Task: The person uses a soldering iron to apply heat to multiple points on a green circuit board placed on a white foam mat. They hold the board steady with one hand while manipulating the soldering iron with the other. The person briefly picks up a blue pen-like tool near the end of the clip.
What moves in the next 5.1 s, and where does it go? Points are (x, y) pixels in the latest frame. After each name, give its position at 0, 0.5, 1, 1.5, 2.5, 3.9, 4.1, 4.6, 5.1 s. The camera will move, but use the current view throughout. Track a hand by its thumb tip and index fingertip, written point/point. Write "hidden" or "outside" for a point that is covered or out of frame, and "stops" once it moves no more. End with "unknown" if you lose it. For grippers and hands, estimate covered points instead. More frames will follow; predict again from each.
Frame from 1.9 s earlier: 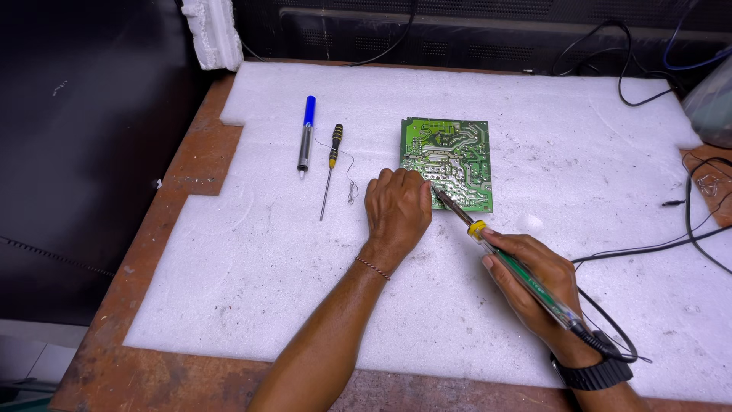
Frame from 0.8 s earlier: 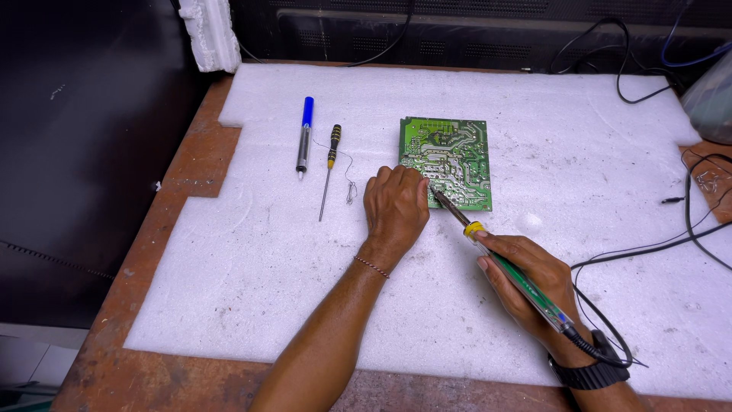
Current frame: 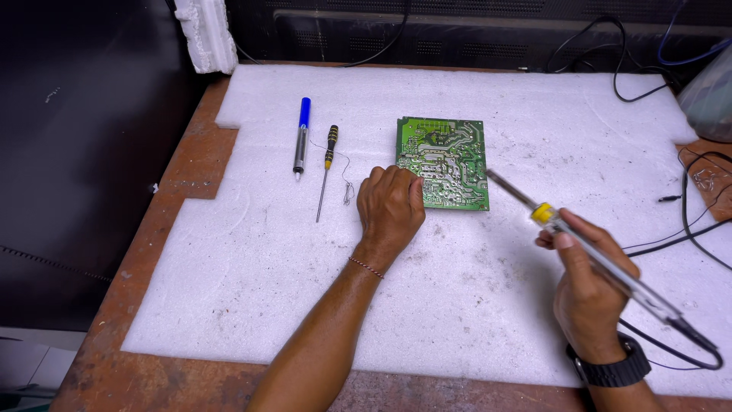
soldering iron with clear green handle and yellow collar: (583, 246) (527, 262) (515, 263) (514, 264) (513, 263) (504, 271) (511, 268) (585, 218) (535, 154)
left hand: (419, 177)/(412, 187) (418, 179)/(410, 188) (418, 179)/(411, 188) (418, 179)/(411, 189) (417, 179)/(410, 189) (421, 180)/(413, 191) (417, 179)/(410, 188) (419, 172)/(415, 181) (413, 162)/(419, 168)
right hand: (560, 235)/(564, 210) (497, 253)/(496, 226) (488, 257)/(487, 230) (487, 259)/(484, 231) (487, 257)/(484, 229) (479, 266)/(475, 244) (483, 262)/(480, 236) (582, 198)/(556, 193) (508, 139)/(500, 142)

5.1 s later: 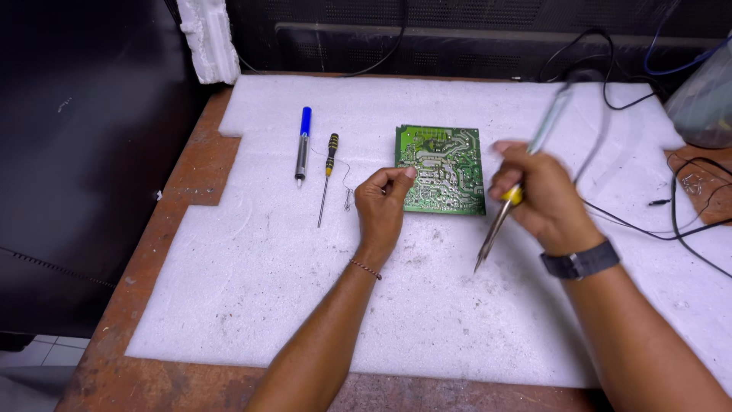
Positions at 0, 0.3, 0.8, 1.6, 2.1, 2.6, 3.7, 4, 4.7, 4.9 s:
soldering iron with clear green handle and yellow collar: (528, 160) (478, 189) (495, 175) (488, 191) (561, 150) (562, 182) (552, 217) (555, 221) (580, 219) (581, 220)
short piece of thin solder wire: (423, 172) (438, 176) (449, 181) (448, 190) (420, 172) (427, 181) (427, 186) (427, 186) (443, 187) (449, 186)
left hand: (412, 168)/(418, 174) (432, 176)/(434, 178) (434, 180)/(438, 188) (442, 194)/(440, 198) (412, 174)/(414, 177) (415, 188)/(418, 191) (414, 192)/(415, 194) (414, 191)/(413, 195) (435, 187)/(432, 193) (439, 188)/(441, 188)
right hand: (502, 146)/(495, 149) (444, 171)/(444, 187) (458, 164)/(464, 172) (449, 184)/(455, 183) (583, 121)/(552, 134) (565, 171)/(551, 170) (541, 212)/(541, 203) (544, 212)/(545, 207) (583, 208)/(567, 207) (587, 193)/(576, 207)

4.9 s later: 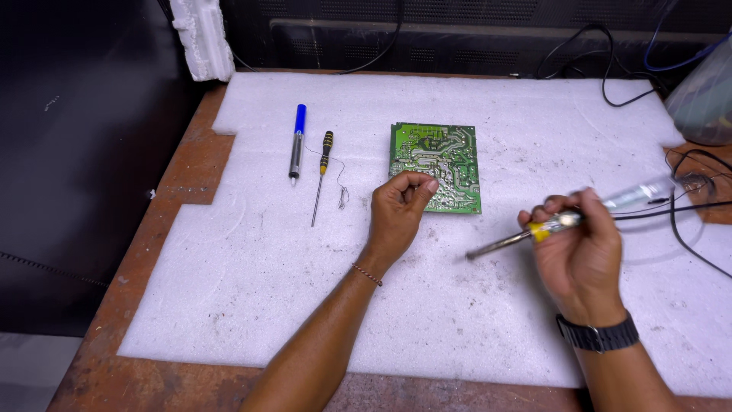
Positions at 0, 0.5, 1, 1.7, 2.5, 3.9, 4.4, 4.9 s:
soldering iron with clear green handle and yellow collar: (578, 217) (516, 229) (522, 234) (509, 245) (517, 242) (565, 227) (582, 210) (568, 214)
short piece of thin solder wire: (444, 183) (484, 204) (494, 207) (475, 222) (479, 215) (436, 177) (424, 183) (430, 178)
left hand: (434, 185)/(436, 185) (480, 202)/(480, 198) (491, 219)/(488, 216) (477, 203)/(477, 204) (470, 196)/(470, 198) (427, 174)/(429, 177) (413, 185)/(414, 189) (407, 186)/(416, 177)
right hand: (583, 190)/(573, 205) (498, 203)/(490, 199) (493, 213)/(489, 211) (477, 232)/(475, 240) (490, 217)/(484, 223) (588, 183)/(538, 210) (627, 182)/(561, 198) (577, 190)/(546, 197)

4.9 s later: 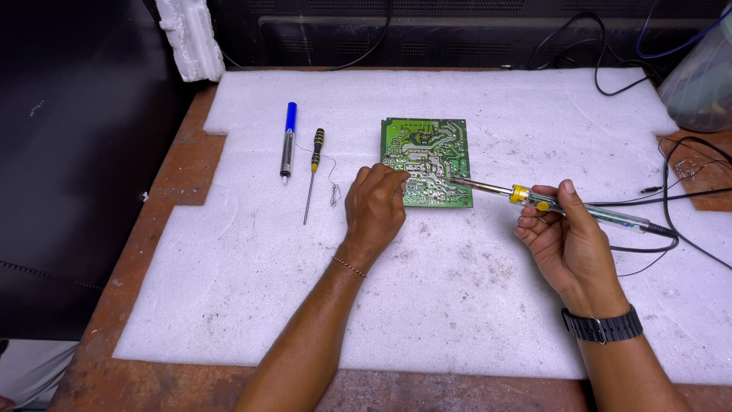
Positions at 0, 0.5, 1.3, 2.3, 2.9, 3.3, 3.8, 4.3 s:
soldering iron with clear green handle and yellow collar: (557, 206) (554, 207) (543, 211) (540, 211) (538, 211) (540, 210) (531, 216) (528, 216)
left hand: (397, 183)/(406, 173) (392, 204)/(406, 187) (404, 195)/(402, 198) (404, 197)/(404, 199) (406, 194)/(402, 200) (406, 193)/(402, 198) stops
right hand: (566, 182)/(535, 190) (554, 186)/(531, 192) (536, 195)/(519, 193) (534, 196)/(516, 193) (533, 197)/(519, 193) (534, 198)/(520, 193) (513, 207)/(505, 192) (507, 210)/(501, 194)

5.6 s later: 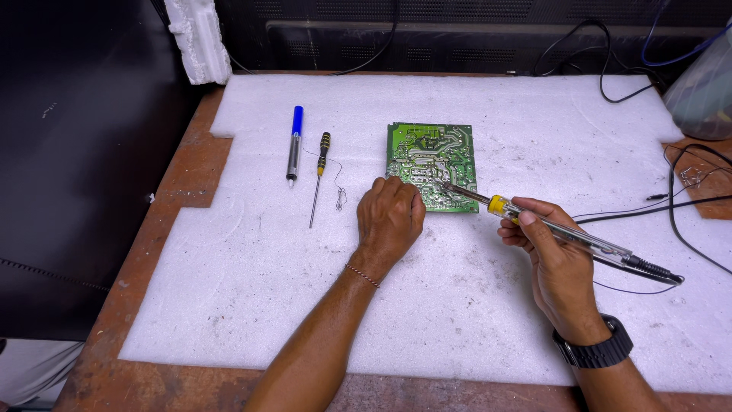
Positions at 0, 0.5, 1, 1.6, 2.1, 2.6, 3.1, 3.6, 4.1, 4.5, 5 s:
soldering iron with clear green handle and yellow collar: (541, 224) (536, 227) (534, 227) (529, 234) (532, 236) (545, 233) (537, 234) (536, 237) (520, 243) (494, 265) (499, 270)
right hand: (524, 213)/(515, 199) (515, 216)/(508, 200) (513, 214)/(506, 199) (500, 220)/(496, 202) (503, 219)/(500, 202) (519, 215)/(512, 204) (508, 217)/(503, 203) (509, 221)/(505, 205) (499, 226)/(495, 211) (475, 253)/(464, 238) (482, 256)/(470, 242)

